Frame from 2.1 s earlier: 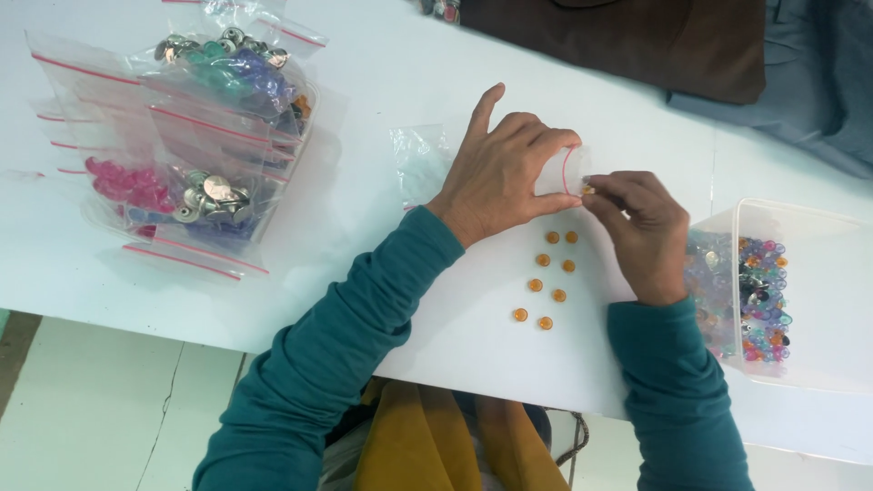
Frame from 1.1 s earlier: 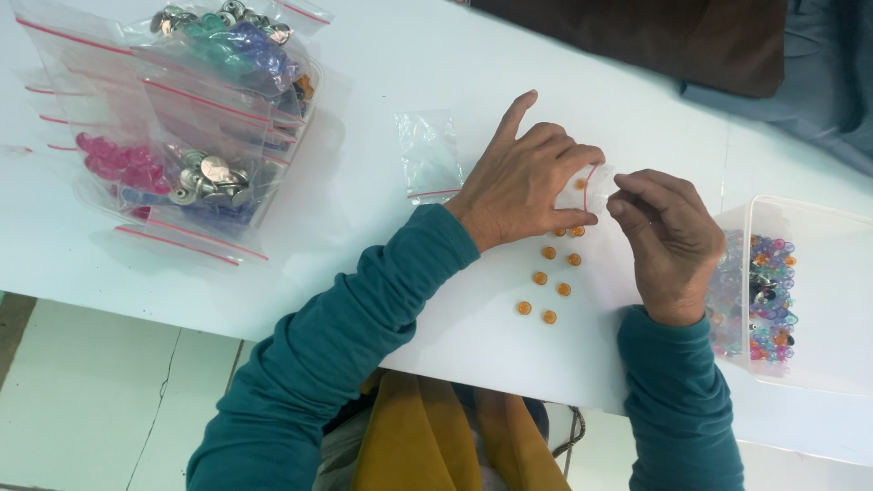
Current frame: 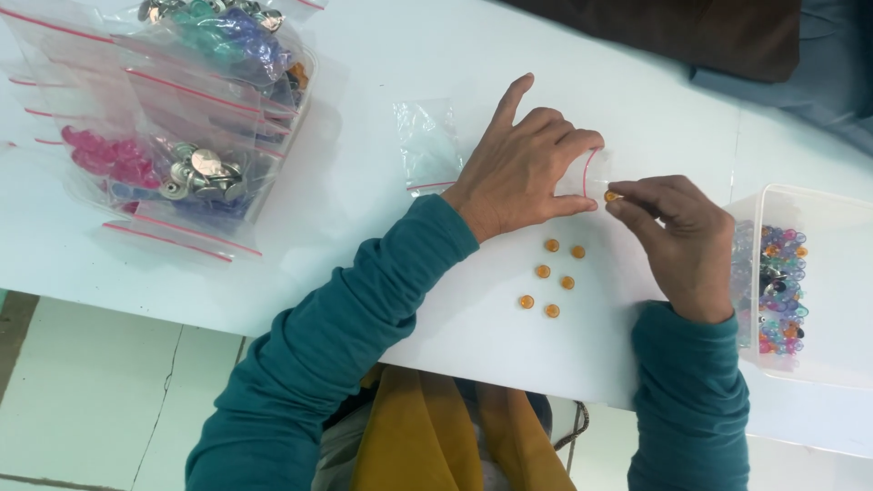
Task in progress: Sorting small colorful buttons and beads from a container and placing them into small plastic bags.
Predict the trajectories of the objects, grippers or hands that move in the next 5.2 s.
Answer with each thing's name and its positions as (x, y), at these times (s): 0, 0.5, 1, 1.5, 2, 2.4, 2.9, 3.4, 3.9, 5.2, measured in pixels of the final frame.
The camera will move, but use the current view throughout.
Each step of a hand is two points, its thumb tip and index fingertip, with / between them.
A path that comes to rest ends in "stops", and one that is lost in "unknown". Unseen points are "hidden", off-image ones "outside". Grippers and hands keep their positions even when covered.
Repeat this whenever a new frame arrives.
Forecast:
small clear zip bag with red seal: (582, 173) (584, 182) (584, 183) (580, 176) (579, 175) (586, 192) (588, 194) (579, 175) (580, 174) (589, 201)
small orange button: (551, 245) (551, 245) (551, 245) (551, 245) (577, 235) (622, 203) hidden hidden hidden hidden
left hand: (594, 206)/(590, 150) (596, 215)/(595, 156) (596, 217)/(597, 156) (591, 208)/(590, 153) (590, 205)/(589, 152) (601, 227)/(602, 164) (602, 231)/(603, 168) (597, 210)/(592, 149) (596, 209)/(591, 150) (605, 239)/(601, 177)
right hand: (613, 204)/(616, 188) (616, 200)/(626, 179) (623, 194)/(632, 177) (580, 259)/(578, 230) (579, 242)/(574, 229) (622, 213)/(627, 193) (621, 211)/(629, 192) (589, 276)/(581, 242) (539, 283)/(530, 271) (638, 219)/(646, 209)

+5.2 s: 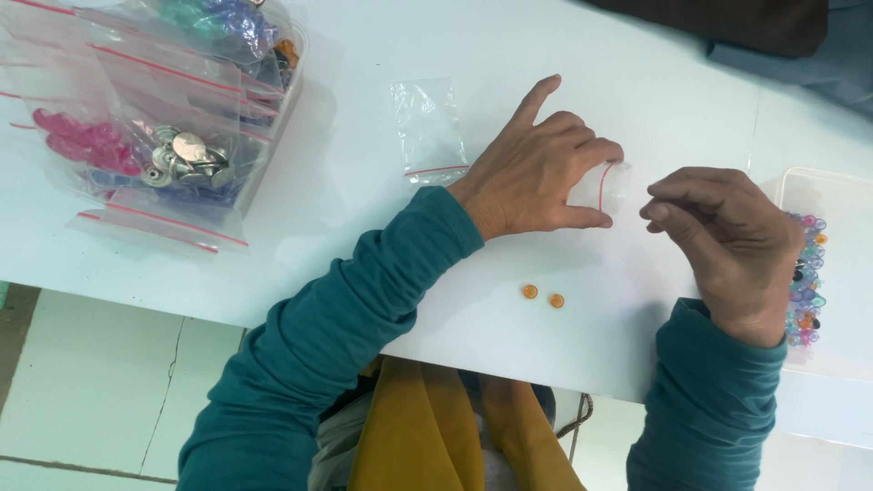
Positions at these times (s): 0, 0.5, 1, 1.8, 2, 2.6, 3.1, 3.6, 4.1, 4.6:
small clear zip bag with red seal: (597, 187) (588, 161) (592, 170) (598, 196) (599, 196) (607, 190) (646, 171) (664, 176) (658, 187) (658, 163)
small orange button: (557, 300) (554, 303) (583, 273) (639, 215) (643, 213) hidden hidden hidden hidden hidden
small orange button: (529, 291) (529, 291) (573, 274) (617, 200) hidden hidden hidden hidden hidden hidden
left hand: (614, 228)/(612, 162) (607, 201)/(602, 135) (607, 211)/(605, 145) (614, 235)/(616, 171) (615, 236)/(616, 172) (620, 216)/(640, 165) (634, 161)/(677, 160) (625, 209)/(614, 198) (616, 227)/(600, 212) (625, 204)/(596, 200)
right hand: (649, 206)/(658, 195) (547, 321)/(521, 282) (565, 287)/(553, 269) (626, 223)/(635, 195) (632, 222)/(640, 195) (675, 192)/(680, 173) (595, 204)/(590, 193) (621, 184)/(621, 182) (612, 193)/(614, 193) (626, 178)/(630, 179)

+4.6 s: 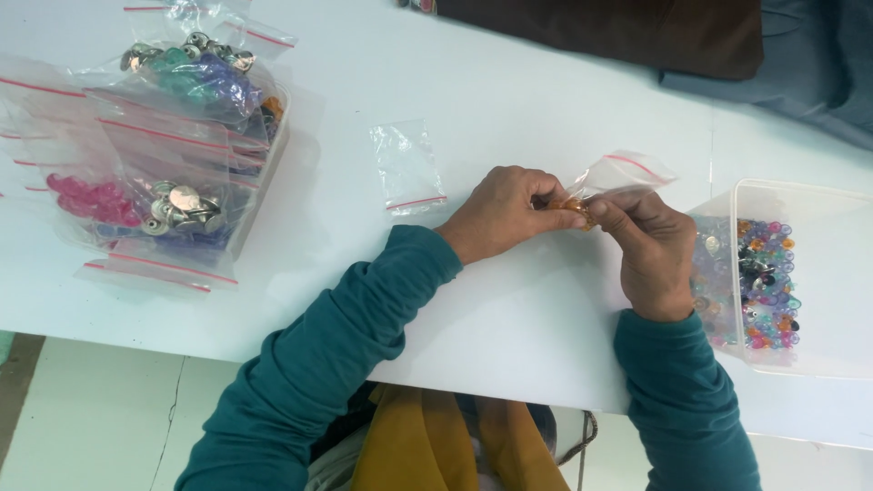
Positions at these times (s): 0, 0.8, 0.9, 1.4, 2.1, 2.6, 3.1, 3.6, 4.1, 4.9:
small clear zip bag with red seal: (611, 185) (618, 166) (613, 177) (602, 175) (611, 183) (601, 180) (604, 203) (614, 213) (613, 231) (620, 182)
left hand: (584, 225)/(560, 222) (589, 199)/(584, 195) (583, 196)/(575, 198) (577, 199)/(568, 204) (584, 205)/(574, 210) (591, 215)/(564, 217) (589, 232)/(565, 234) (590, 248)/(569, 243) (591, 256)/(566, 251) (588, 194)/(583, 203)
right hand: (585, 201)/(590, 201) (600, 199)/(602, 199) (598, 198)/(596, 191) (610, 191)/(594, 205) (587, 207)/(592, 198) (606, 198)/(608, 197) (624, 198)/(621, 195) (568, 220)/(573, 219) (578, 213)/(587, 209) (590, 200)/(596, 193)

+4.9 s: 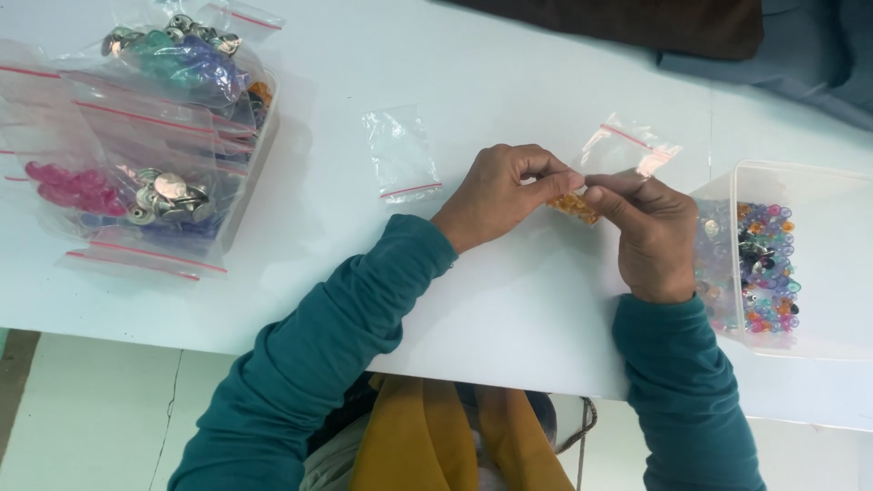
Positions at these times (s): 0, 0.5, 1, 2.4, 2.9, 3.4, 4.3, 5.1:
small clear zip bag with red seal: (614, 166) (613, 178) (616, 172) (584, 209) (584, 198) (584, 186) stops
left hand: (581, 179)/(577, 189) (581, 182)/(581, 191) (585, 192)/(575, 205) (586, 183)/(583, 186) (581, 175)/(577, 181) (575, 166)/(570, 167) (585, 185)/(577, 184) (575, 165)/(570, 161)
right hand: (584, 186)/(590, 179) (589, 180)/(599, 177) (620, 175)/(622, 172) (615, 187)/(619, 190) (624, 181)/(629, 190) (634, 178)/(640, 179) (627, 181)/(633, 189) (547, 211)/(557, 204)

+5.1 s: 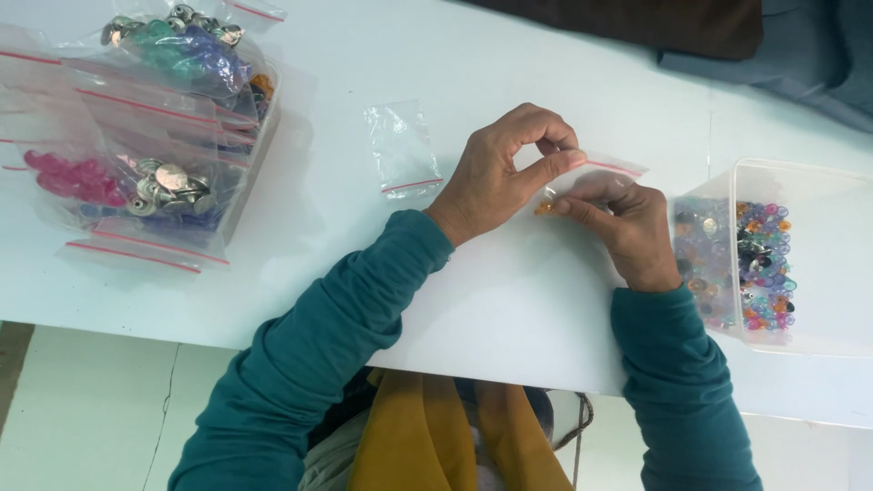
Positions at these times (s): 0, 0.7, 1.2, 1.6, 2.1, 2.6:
small clear zip bag with red seal: (591, 187) (558, 175) (460, 115) outside (11, 26) (31, 29)
left hand: (580, 160)/(575, 156) (560, 146)/(552, 143) (324, 307)/(286, 250) outside outside outside
right hand: (550, 207)/(560, 200) (531, 204)/(536, 203) (444, 159)/(438, 173) outside outside outside

